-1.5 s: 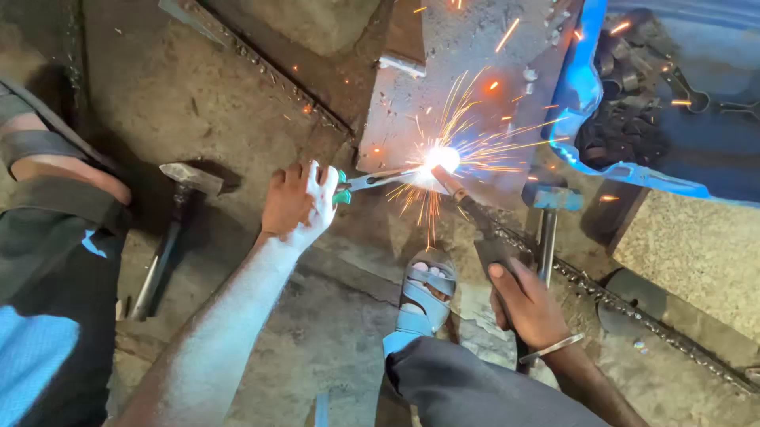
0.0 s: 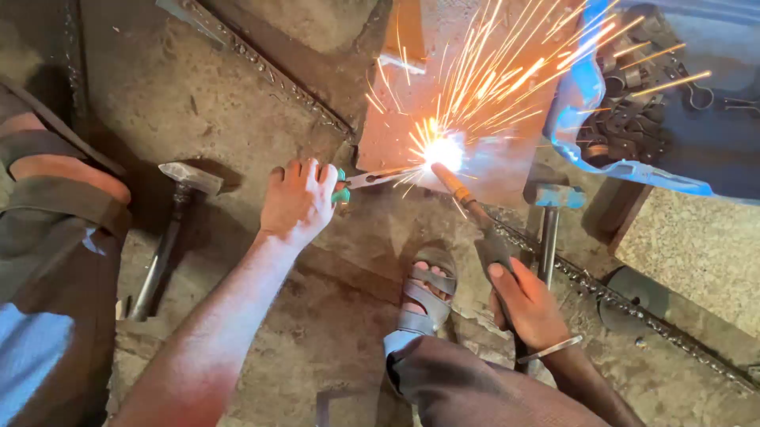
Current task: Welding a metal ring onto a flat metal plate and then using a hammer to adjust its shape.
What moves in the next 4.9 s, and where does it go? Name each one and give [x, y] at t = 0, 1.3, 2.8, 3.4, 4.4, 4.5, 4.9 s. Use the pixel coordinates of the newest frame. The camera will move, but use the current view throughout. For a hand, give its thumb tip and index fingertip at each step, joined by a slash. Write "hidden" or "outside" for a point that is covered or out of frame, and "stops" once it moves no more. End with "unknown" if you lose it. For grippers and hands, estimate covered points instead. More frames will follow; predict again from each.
green-handled pliers: [354, 183] [330, 132] [391, 226] [406, 237] stops
welding torch: [490, 243] [494, 239] [470, 251] stops
metal ring clamp: [439, 158] [390, 67] hidden hidden hidden hidden hidden
metal ring clamp: hidden hidden [547, 155] [436, 141] [435, 150] stops
left hand: [340, 190]/[325, 180] [343, 147]/[323, 140] [393, 257]/[402, 252] [407, 270]/[421, 250] [410, 262]/[425, 241] [410, 256]/[426, 241] [420, 250]/[415, 262]
right hand: [494, 269]/[495, 289] [471, 262]/[502, 250] [598, 138]/[588, 120] [441, 138]/[443, 115] [440, 144]/[441, 124] stops

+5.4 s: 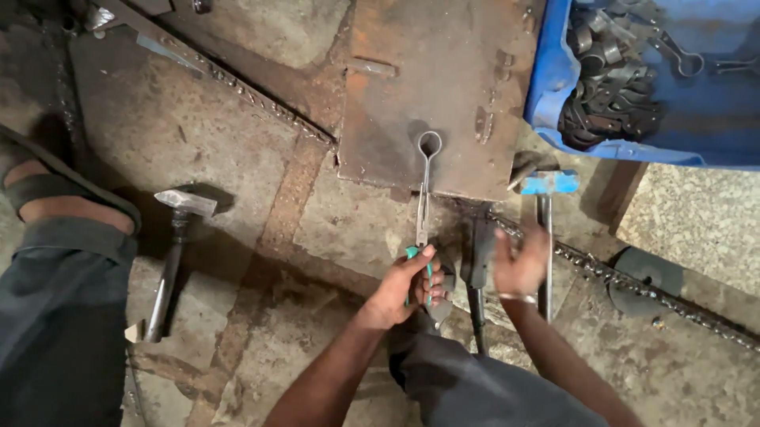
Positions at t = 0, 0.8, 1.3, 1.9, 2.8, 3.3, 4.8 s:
welding torch: [479, 247] [479, 247] [479, 247] [479, 247] [479, 247] [527, 267] [497, 253]
blue-headed hammer: [545, 217] [569, 252] [516, 155] [563, 191] [573, 253] [564, 242] [564, 242]
metal ring clamp: [429, 154] [427, 152] [429, 154] [433, 155] [422, 163] [422, 162] [430, 170]
left hand: [428, 249]/[427, 270] [429, 246]/[426, 269] [432, 246]/[430, 270] [433, 248]/[432, 271] [430, 254]/[430, 279] [426, 256]/[425, 280] [429, 266]/[432, 285]
right hand: [499, 235]/[532, 222] [541, 287]/[541, 284] [511, 207]/[508, 215] [544, 235]/[520, 243] [526, 262]/[547, 253] [514, 293]/[521, 281] [508, 267]/[501, 287]

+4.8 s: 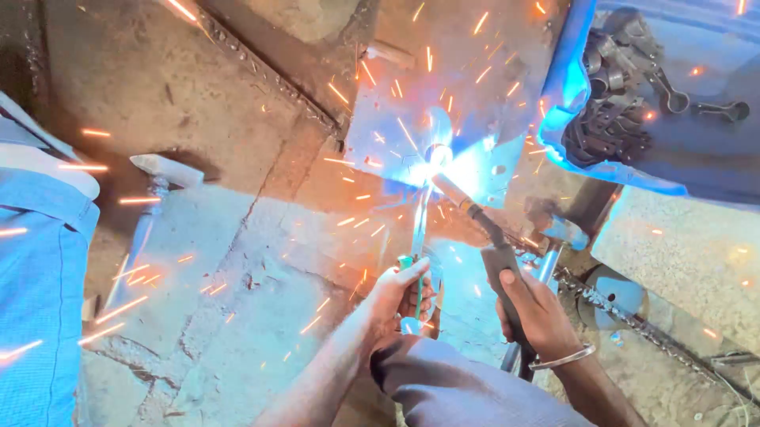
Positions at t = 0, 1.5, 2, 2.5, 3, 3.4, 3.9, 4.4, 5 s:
green-handled pliers: [417, 250] [412, 249] [356, 197] [345, 190] [348, 194] [359, 202] [403, 228] [404, 230] [407, 233]
welding torch: [500, 257] [512, 256] [534, 260] [523, 258] [552, 234] [498, 247] stops
metal ring clamp: [436, 164] [434, 162] [433, 138] [434, 164] [434, 159] [441, 160] [455, 159] [454, 151] [447, 149]
left hand: [424, 263]/[425, 281] [422, 256]/[418, 277] [351, 210]/[336, 204] [318, 197]/[315, 183] [331, 199]/[318, 190] [350, 220]/[334, 196] [404, 244]/[383, 242] [395, 244]/[400, 240] [410, 259]/[406, 266]
right hand: [509, 272]/[496, 290] [519, 271]/[503, 291] [535, 276]/[520, 298] [521, 280]/[529, 309] [527, 249]/[523, 260] [485, 263]/[514, 248] [422, 234]/[410, 236] [407, 241]/[400, 242] [497, 265]/[506, 261]

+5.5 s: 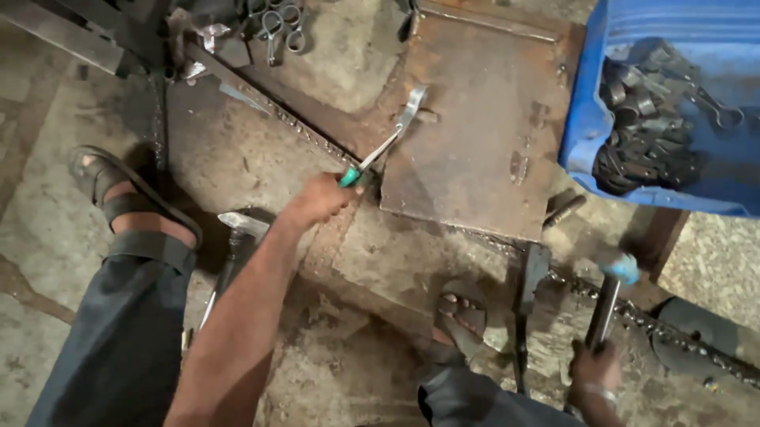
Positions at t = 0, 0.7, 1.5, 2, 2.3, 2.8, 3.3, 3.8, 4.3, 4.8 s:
green-handled pliers: [359, 170] [352, 150] [352, 147] [379, 204] [427, 266] [428, 274] [426, 279] stops
welding torch: [532, 273] [532, 273] [532, 273] [532, 273] [532, 273] [536, 275] [545, 289] [494, 269] [479, 260] [468, 255]
blue-headed hammer: [608, 297] [438, 105] [472, 67] [528, 252] [586, 347] [573, 316] stops
metal ring clamp: [411, 108] [399, 106] [409, 90] [405, 110] [442, 187] [449, 194] [457, 201] stops
left hand: [358, 189]/[342, 199] [357, 170]/[340, 180] [354, 171]/[339, 182] [383, 228]/[382, 229] [431, 286]/[434, 300] [430, 288]/[431, 304] [426, 294]/[428, 307] [428, 299]/[431, 312] [428, 295]/[435, 306] [425, 299]/[430, 312]
right hand: [575, 339]/[590, 348] [464, 166]/[474, 178] [484, 143]/[482, 163] [531, 300]/[526, 315] [578, 395]/[598, 405] [503, 297]/[543, 287] [566, 331]/[562, 326] [540, 310]/[539, 334] [529, 303]/[525, 324] [526, 301]/[519, 321]

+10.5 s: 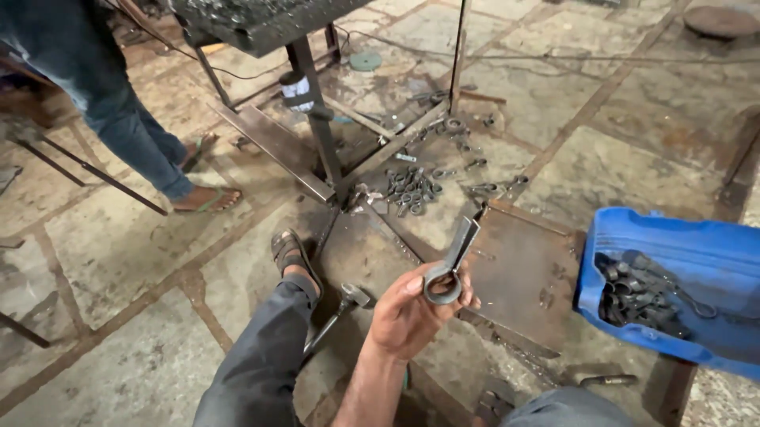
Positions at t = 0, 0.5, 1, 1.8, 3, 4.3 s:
green-handled pliers: [407, 375] [407, 375] [407, 375] [432, 391] [494, 372] [499, 377]
metal ring clamp: [449, 270] [457, 320] [509, 326] [518, 312] [518, 312] [510, 315]
left hand: [413, 282]/[459, 268] [454, 326]/[450, 320] [441, 348]/[428, 333] [427, 410]/[426, 409] [488, 394]/[498, 399] [506, 400]/[507, 422]
right hand: [500, 405]/[499, 381] [495, 395]/[494, 375] [494, 345]/[502, 352] [460, 412]/[458, 413] [489, 416]/[489, 417] outside

